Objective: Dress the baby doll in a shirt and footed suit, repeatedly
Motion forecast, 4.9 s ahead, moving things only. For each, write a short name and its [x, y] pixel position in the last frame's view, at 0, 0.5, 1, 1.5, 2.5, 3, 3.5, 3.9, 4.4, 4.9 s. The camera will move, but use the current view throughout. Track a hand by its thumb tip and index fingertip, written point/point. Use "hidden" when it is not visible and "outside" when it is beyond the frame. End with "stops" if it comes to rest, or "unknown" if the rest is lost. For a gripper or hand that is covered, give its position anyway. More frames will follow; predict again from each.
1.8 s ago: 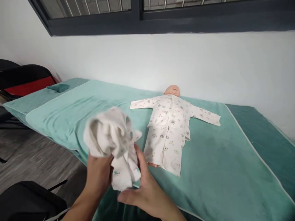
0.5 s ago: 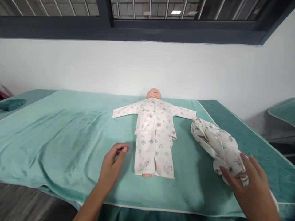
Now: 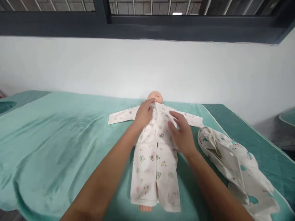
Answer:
left hand: [151, 107]/[155, 100] [152, 106]/[157, 103] [153, 106]/[160, 104] [153, 106]/[158, 104] [155, 109]/[159, 110] [158, 111]/[158, 112] [157, 110]/[157, 112] [156, 112]/[156, 113] [156, 110]/[157, 111] [157, 111]/[160, 111]
right hand: [170, 122]/[168, 113] [160, 108]/[158, 104] [161, 106]/[158, 104] [162, 106]/[161, 106] [162, 106]/[161, 105] [163, 104]/[162, 111] [160, 106]/[161, 114] [160, 107]/[161, 115] [159, 109]/[159, 114] [160, 107]/[161, 112]

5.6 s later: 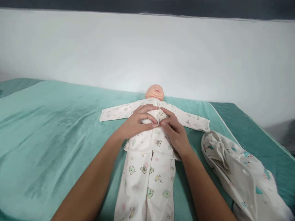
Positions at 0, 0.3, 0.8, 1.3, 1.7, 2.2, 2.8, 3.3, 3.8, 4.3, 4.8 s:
left hand: [158, 126]/[157, 126] [156, 128]/[154, 128] [156, 128]/[153, 128] [155, 127]/[152, 128] [152, 128]/[151, 128] [153, 128]/[150, 129] [154, 125]/[154, 126] [154, 126]/[154, 125] [156, 128]/[156, 125] [155, 129]/[157, 124] [156, 128]/[159, 123]
right hand: [162, 121]/[159, 126] [161, 121]/[157, 126] [157, 127]/[156, 128] [156, 128]/[156, 128] [156, 128]/[155, 128] [155, 128]/[155, 129] [156, 126]/[156, 127] [156, 126]/[157, 127] [156, 125]/[158, 125] [158, 124]/[158, 118] [160, 123]/[156, 118]

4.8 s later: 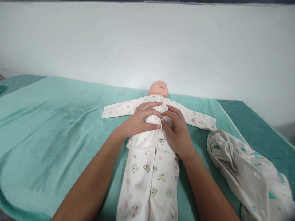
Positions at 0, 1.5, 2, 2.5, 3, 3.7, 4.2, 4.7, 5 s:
white printed baby shirt: [156, 123] [179, 124] [182, 140] [184, 130] [130, 127] [132, 125] [135, 126] [131, 125] [130, 124]
baby doll: [156, 130] [156, 130] [156, 130] [156, 130] [156, 130] [157, 118] [161, 119] [158, 117] [159, 118]
left hand: [160, 126]/[163, 120] [123, 108]/[125, 106] [139, 105]/[142, 98] [127, 103]/[132, 100] [128, 103]/[131, 101] [123, 105]/[129, 101] [129, 108]/[130, 99] [126, 107]/[126, 102] [125, 108]/[124, 103]
right hand: [164, 120]/[160, 115] [186, 113]/[189, 110] [174, 111]/[171, 103] [186, 107]/[180, 104] [135, 106]/[132, 104] [135, 109]/[136, 105] [138, 103]/[138, 101] [133, 99]/[132, 97] [176, 104]/[172, 98]

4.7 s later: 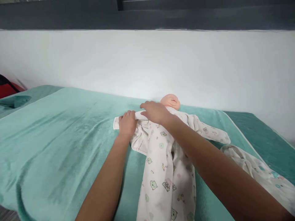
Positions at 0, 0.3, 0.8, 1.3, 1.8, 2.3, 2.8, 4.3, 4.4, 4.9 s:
white printed baby shirt: [141, 136] [140, 136] [195, 146] [195, 145] [189, 144] [193, 144] [190, 143] stops
white printed baby pants: [167, 173] [167, 173] [167, 173] [167, 173] [167, 173] [167, 173] [163, 169] [162, 185] [162, 185] [160, 180]
baby doll: [167, 130] [167, 130] [167, 130] [166, 127] [158, 127] [159, 128] stops
left hand: [135, 118]/[135, 114] [134, 120]/[133, 114] [160, 120]/[164, 115] [191, 125]/[190, 124] [176, 115]/[179, 112] [184, 122]/[185, 118] [163, 116]/[164, 112] [150, 132]/[142, 137] [148, 142]/[144, 137] [140, 135]/[136, 137]
right hand: [144, 112]/[142, 110] [185, 118]/[181, 112] [198, 125]/[191, 119] [198, 123]/[192, 119] [201, 125]/[194, 122] [208, 118]/[205, 114] [178, 121]/[174, 115] [177, 138]/[185, 145] [178, 146]/[181, 148] [178, 141]/[183, 148]

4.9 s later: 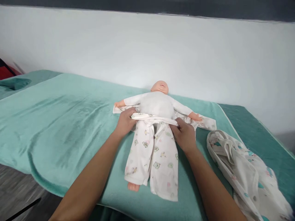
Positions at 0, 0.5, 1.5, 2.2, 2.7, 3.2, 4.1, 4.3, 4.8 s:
white printed baby pants: [153, 152] [154, 153] [152, 155] [153, 158] [152, 156] [152, 172] hidden hidden hidden
left hand: [138, 117]/[135, 119] [145, 129]/[139, 124] [135, 138]/[131, 143] [142, 199]/[137, 142] [144, 177]/[143, 152] [140, 179]/[140, 169] unknown
right hand: [171, 123]/[176, 129] [165, 137]/[165, 134] [170, 146]/[176, 152] [159, 191]/[165, 145] [154, 177]/[165, 155] [160, 178]/[169, 177] unknown

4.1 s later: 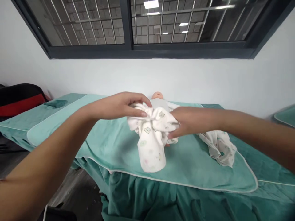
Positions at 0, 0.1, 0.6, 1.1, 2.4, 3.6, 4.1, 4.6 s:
white printed baby pants: [152, 132] [148, 127] [151, 120] [153, 133] [142, 135] [139, 135] stops
baby doll: [158, 102] [158, 102] [158, 102] [158, 102] [158, 102] [153, 106] [121, 103] [120, 104]
left hand: [145, 116]/[147, 109] [143, 102]/[145, 99] [146, 112]/[146, 105] [139, 98]/[126, 100] [144, 114]/[140, 114] [149, 103]/[151, 105] [116, 102]/[119, 109] [109, 103]/[111, 107]
right hand: [170, 136]/[167, 130] [169, 121]/[173, 113] [171, 70]/[174, 82] [176, 101]/[186, 97] [153, 147]/[145, 156] [151, 93]/[153, 94] unknown

